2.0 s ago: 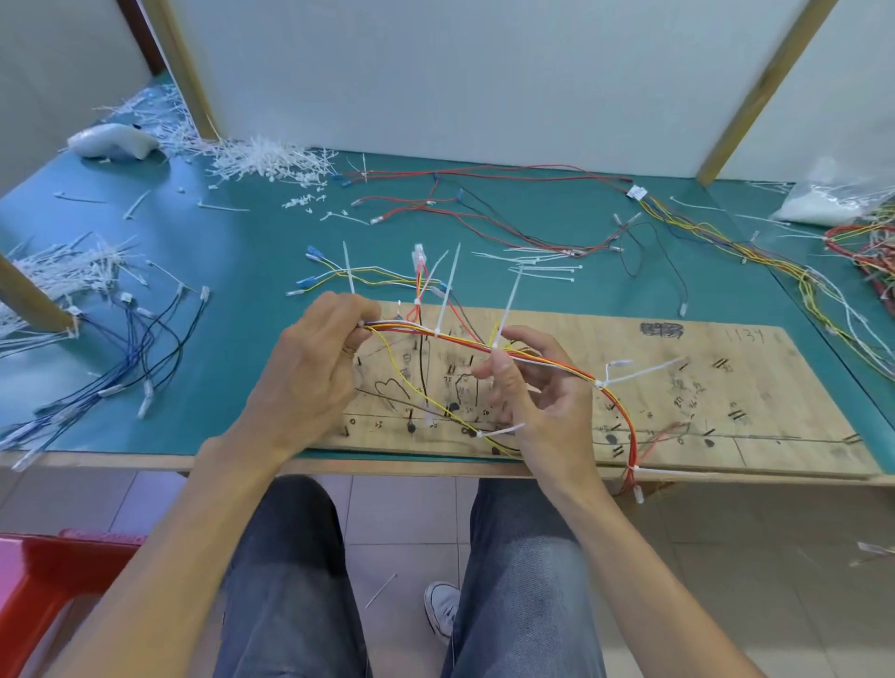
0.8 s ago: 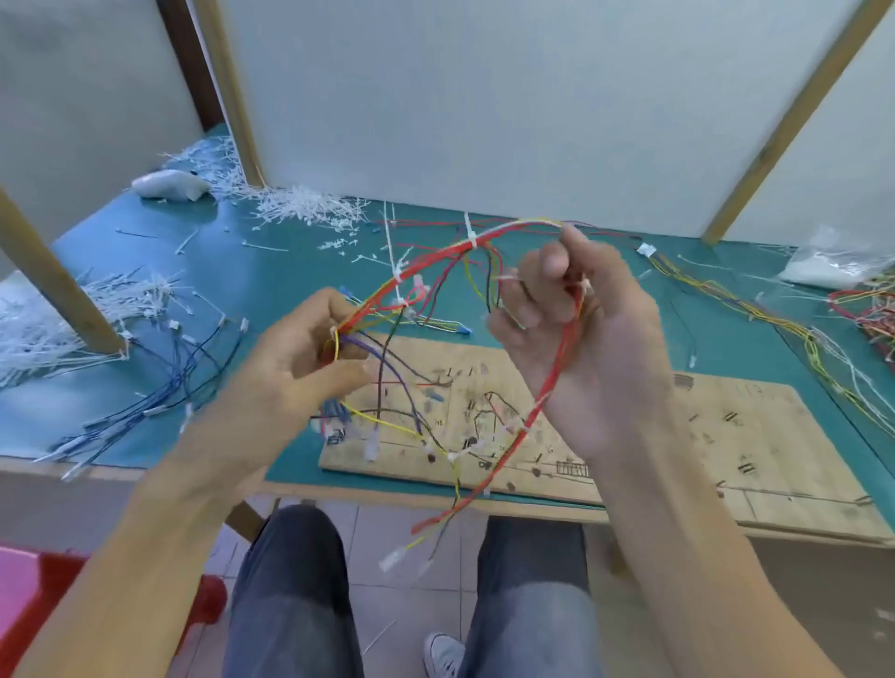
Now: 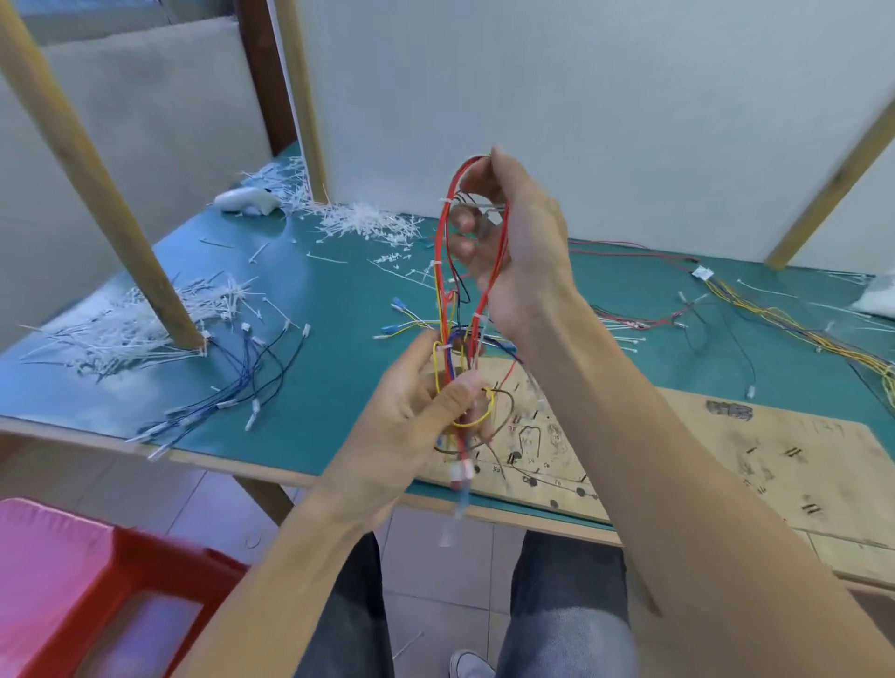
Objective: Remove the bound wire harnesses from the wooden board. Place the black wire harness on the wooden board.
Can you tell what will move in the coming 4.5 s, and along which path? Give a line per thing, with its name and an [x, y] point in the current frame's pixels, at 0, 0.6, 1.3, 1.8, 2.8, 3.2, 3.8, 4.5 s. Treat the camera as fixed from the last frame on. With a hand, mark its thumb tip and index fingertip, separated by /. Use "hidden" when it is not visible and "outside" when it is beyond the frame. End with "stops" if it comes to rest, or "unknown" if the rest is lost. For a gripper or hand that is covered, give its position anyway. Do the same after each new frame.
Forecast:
bound multicolor wire harness: [459, 315] [366, 184] [331, 226] [344, 243] [354, 238] [355, 255] stops
left hand: [478, 371]/[482, 353] [370, 202]/[373, 191] [326, 237]/[323, 231] [339, 249]/[348, 255] [370, 271]/[352, 250] [379, 256]/[366, 229] [291, 370]/[280, 381] [274, 358]/[270, 364]
right hand: [486, 159]/[473, 179] [529, 385]/[522, 397] stops

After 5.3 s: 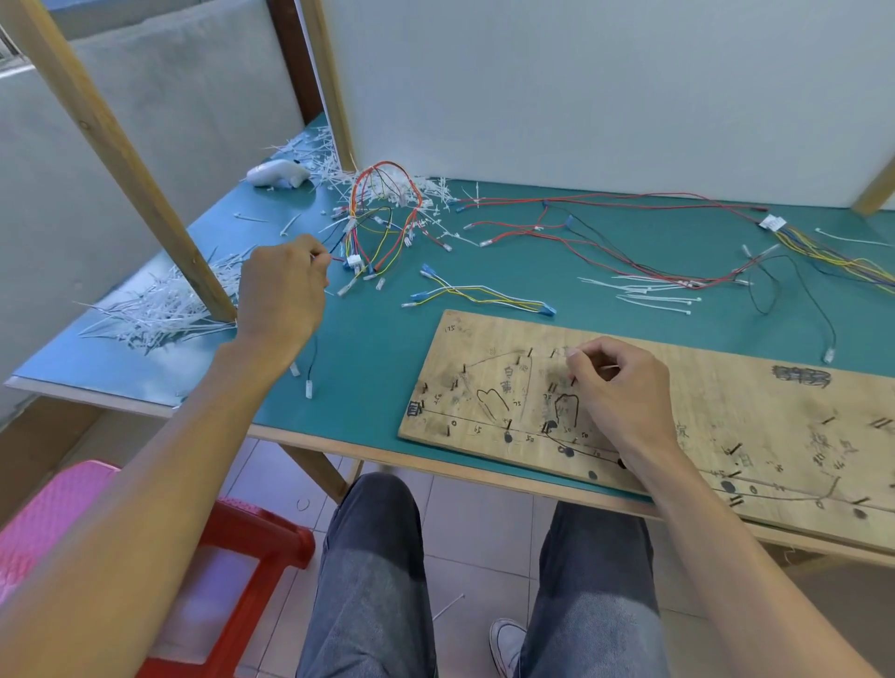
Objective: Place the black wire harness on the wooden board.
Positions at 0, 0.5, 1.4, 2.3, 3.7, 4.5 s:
short black wire: [313, 352] [473, 335] [556, 409] [546, 441] [543, 456] [545, 453]
blue wire harness with white connectors: hidden hidden hidden hidden [274, 328] [297, 220]
left hand: [319, 253]/[322, 261] [490, 330]/[485, 340] [558, 441]/[552, 460] [528, 471]/[476, 518] [254, 320]/[237, 325] [296, 233]/[296, 239]
right hand: [570, 348]/[563, 364] [545, 346]/[540, 364] [555, 364]/[555, 355] [544, 393]/[545, 384] [551, 388]/[553, 383] [552, 387]/[555, 383]

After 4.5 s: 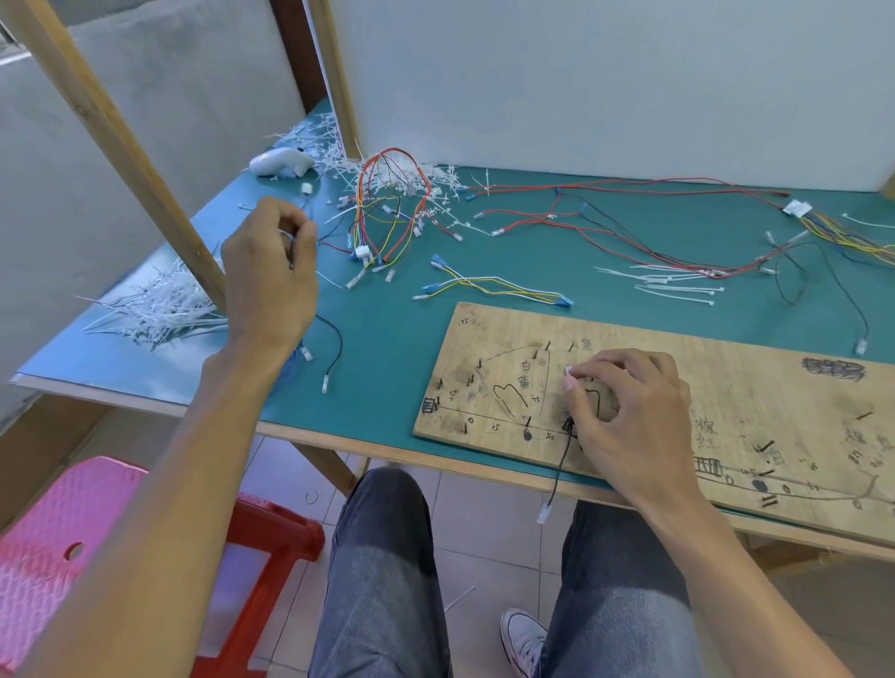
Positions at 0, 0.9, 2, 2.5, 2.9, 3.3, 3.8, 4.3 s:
blue wire harness with white connectors: [306, 210] [550, 330] [575, 361] [541, 401] [540, 400] [535, 424] [526, 440] [514, 418]
left hand: [306, 224]/[305, 229] [546, 353]/[550, 338] [573, 386]/[559, 391] [516, 389]/[530, 418] [534, 418]/[543, 444] [531, 450]/[517, 471] [509, 464]/[498, 476] [473, 352]/[466, 361]
right hand: [572, 382]/[575, 377] [567, 289]/[555, 321] [592, 306]/[577, 315] [567, 302]/[561, 307] [543, 326]/[546, 325] [535, 333]/[540, 333] [515, 420]/[523, 422] [523, 420]/[520, 423]

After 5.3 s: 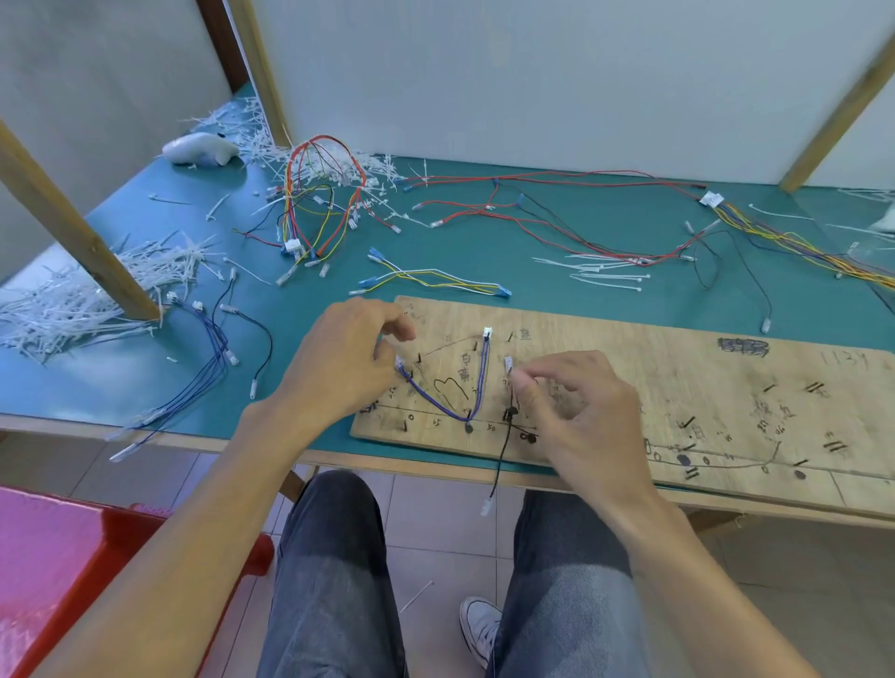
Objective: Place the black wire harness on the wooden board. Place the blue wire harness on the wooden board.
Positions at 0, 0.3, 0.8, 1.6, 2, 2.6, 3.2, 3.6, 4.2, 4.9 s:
yellow and white wire pair: [435, 280] [435, 280] [469, 250] [463, 326] [477, 364] [456, 389] [456, 400] [455, 399] [448, 431] [466, 422]
left hand: [380, 346]/[414, 340] [469, 282]/[471, 274] [469, 249]/[468, 252] [494, 267]/[495, 256] [475, 367]/[483, 362] [475, 418]/[464, 419] [473, 446]/[451, 425] [473, 451]/[445, 429] [452, 460]/[455, 456] [426, 426]/[420, 452]
right hand: [516, 380]/[515, 377] [545, 364]/[538, 361] [545, 366]/[538, 363] [552, 274]/[542, 259] [496, 297]/[490, 303] [468, 327]/[478, 321] [468, 330]/[470, 322] [463, 331]/[470, 327] [463, 438]/[434, 426] [483, 445]/[478, 446]

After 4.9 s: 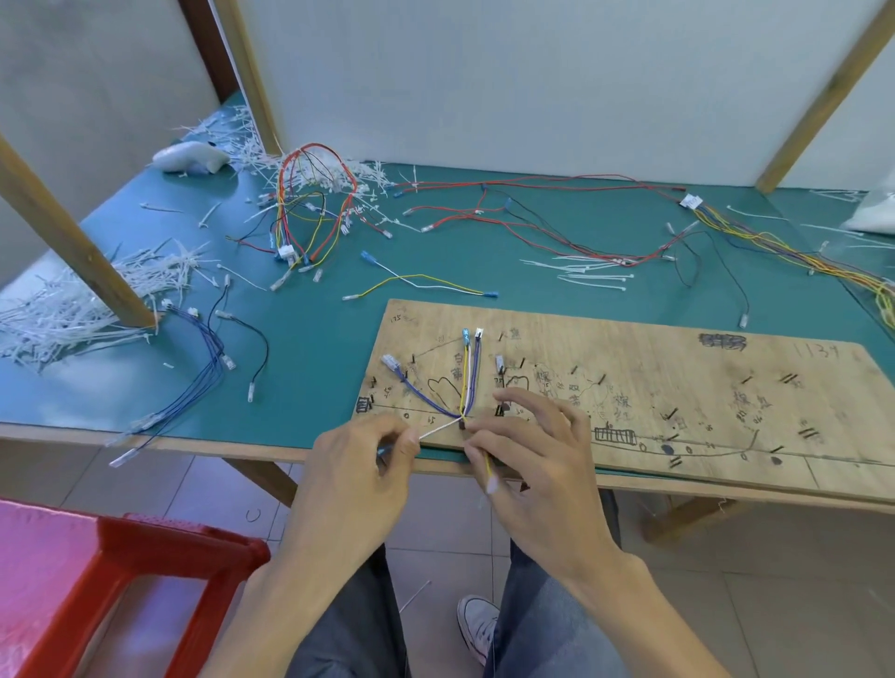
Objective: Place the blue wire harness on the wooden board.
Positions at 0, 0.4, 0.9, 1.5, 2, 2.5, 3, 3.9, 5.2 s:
left hand: [421, 423]/[416, 448] [450, 438]/[448, 415] [489, 436]/[484, 423] [497, 451]/[497, 422] [495, 453]/[494, 414] [491, 450]/[490, 422] [451, 443]/[457, 420] [415, 366]/[417, 368] [420, 425]/[453, 412]
right hand: [476, 441]/[472, 442] [521, 435]/[507, 413] [523, 387]/[538, 342] [491, 356]/[498, 352] [490, 350]/[502, 349] [492, 374]/[502, 347] [493, 422]/[500, 403] [460, 406]/[462, 403] [472, 406]/[466, 392]

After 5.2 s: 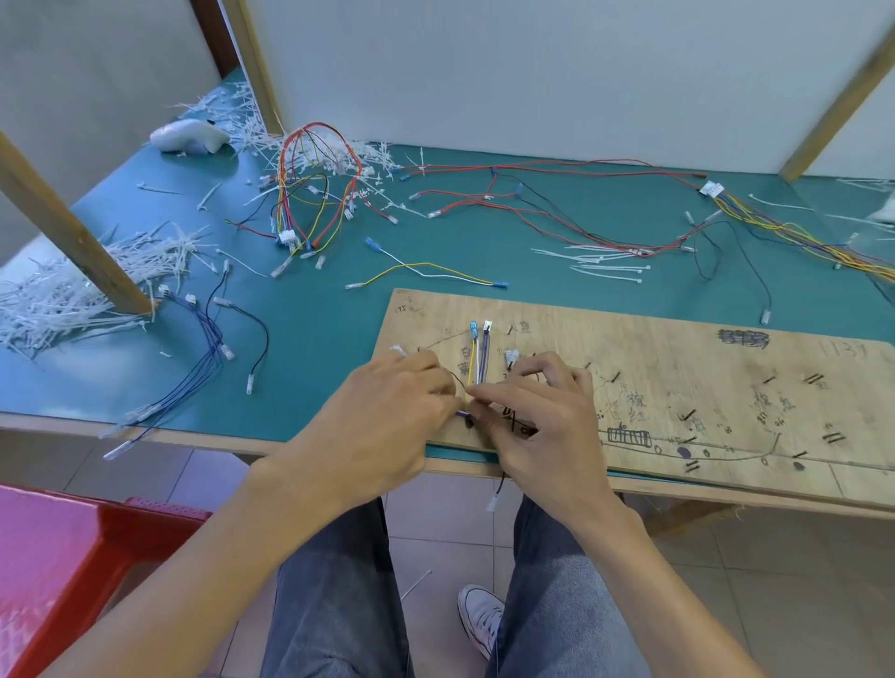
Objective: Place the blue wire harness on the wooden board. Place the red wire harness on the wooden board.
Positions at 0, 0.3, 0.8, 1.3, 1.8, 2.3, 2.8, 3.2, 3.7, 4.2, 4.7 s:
yellow and white wire pair: [470, 396] [469, 390] [468, 408] [466, 411] [463, 415] stops
long red wire: [557, 164] [557, 164] [557, 164] [557, 164] [557, 164] [557, 164] [562, 158] [595, 95] [670, 133] [645, 251] [671, 331]
left hand: [425, 422]/[460, 409] [435, 438]/[461, 413] [434, 432]/[467, 410] [420, 415]/[458, 400] [436, 412]/[476, 395] [463, 179]/[479, 186] [468, 165]/[471, 167] [525, 69]/[520, 76] [593, 153]/[595, 165] [503, 348]/[492, 351] [426, 358]/[416, 364]
right hand: [480, 403]/[474, 389] [473, 406]/[468, 385] [501, 383]/[501, 368] [586, 280]/[601, 318] [598, 281]/[625, 310] [599, 279]/[630, 303] [595, 281]/[626, 302] [593, 277]/[625, 301] [661, 228]/[597, 274] [737, 136]/[691, 131] [671, 386]/[631, 436]

